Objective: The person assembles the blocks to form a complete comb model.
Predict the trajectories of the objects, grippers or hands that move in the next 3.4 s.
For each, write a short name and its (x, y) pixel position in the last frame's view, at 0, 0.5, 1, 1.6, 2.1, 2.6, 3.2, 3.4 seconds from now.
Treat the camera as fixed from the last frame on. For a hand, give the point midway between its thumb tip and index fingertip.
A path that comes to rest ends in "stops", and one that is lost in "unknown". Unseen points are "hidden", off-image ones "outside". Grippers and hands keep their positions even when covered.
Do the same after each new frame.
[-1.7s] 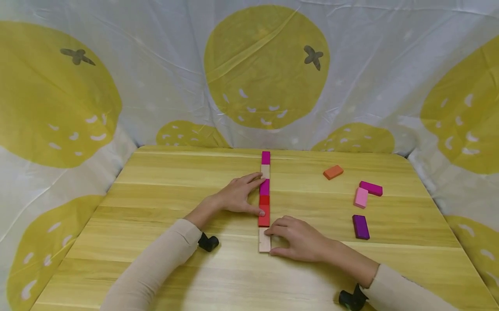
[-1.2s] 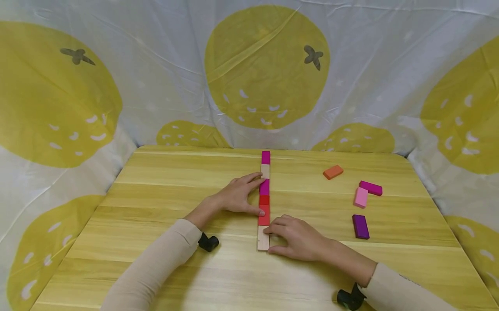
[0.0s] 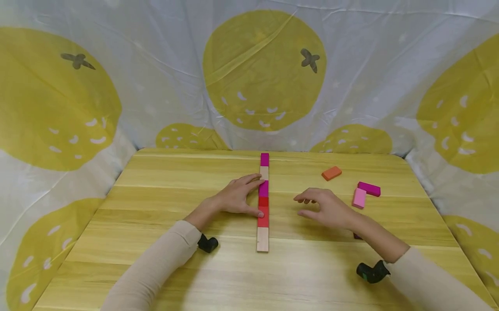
dark purple block: (358, 236) (358, 236) (358, 236) (358, 236) (352, 228) (344, 216) (318, 184) (310, 178)
right hand: (292, 209) (310, 198) (331, 204) (350, 219) (350, 226) (344, 218) (318, 188) (309, 181)

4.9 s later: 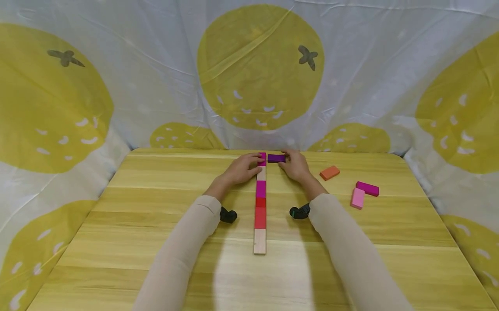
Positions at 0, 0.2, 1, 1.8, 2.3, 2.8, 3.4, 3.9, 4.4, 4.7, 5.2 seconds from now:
orange block: (330, 172) (330, 172) (330, 172) (330, 172) (330, 172) (330, 172) (330, 173) (332, 174) (330, 172) (325, 169) (313, 164)
right hand: (275, 157) (276, 157) (275, 156) (274, 154) (283, 150) (306, 152) (326, 173) (325, 175) (322, 174) (317, 171) (305, 167)

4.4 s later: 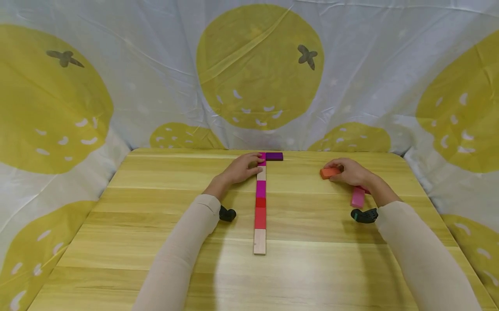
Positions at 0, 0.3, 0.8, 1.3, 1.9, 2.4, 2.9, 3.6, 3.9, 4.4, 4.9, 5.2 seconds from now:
orange block: (330, 172) (325, 168) (313, 164) (296, 162) (279, 164) (275, 165) stops
right hand: (322, 174) (317, 171) (305, 166) (289, 165) (272, 165) (268, 166) (268, 167) (274, 163) (282, 160) (303, 160) (323, 165) (335, 167)

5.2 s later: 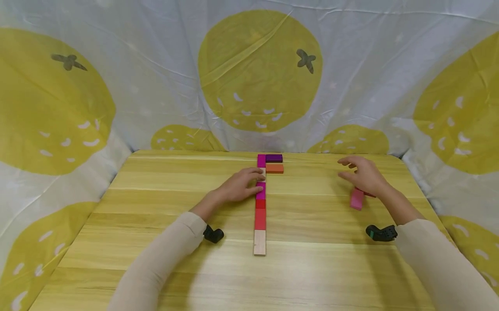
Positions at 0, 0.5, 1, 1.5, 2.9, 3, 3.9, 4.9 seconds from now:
magenta block: (367, 194) (367, 194) (366, 188) (367, 181) (313, 176) (309, 178) (283, 181) (276, 182)
right hand: (334, 168) (354, 178) (362, 191) (362, 183) (309, 179) (305, 180) (279, 182) (271, 183)

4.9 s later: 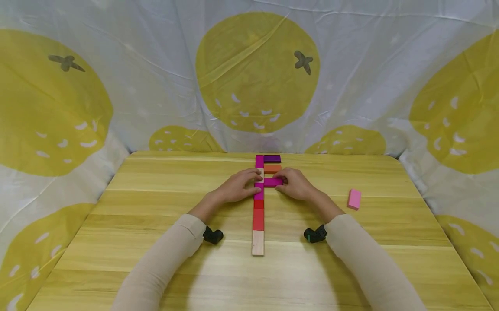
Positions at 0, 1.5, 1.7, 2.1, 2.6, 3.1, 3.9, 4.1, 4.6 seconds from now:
light pink block: (354, 200) (354, 200) (354, 200) (354, 200) (357, 202) (356, 201) (325, 191) (313, 192) (292, 191)
right hand: (269, 184) (314, 177) (320, 179) (336, 186) (351, 201) (347, 204) (319, 195) (307, 196) (286, 194)

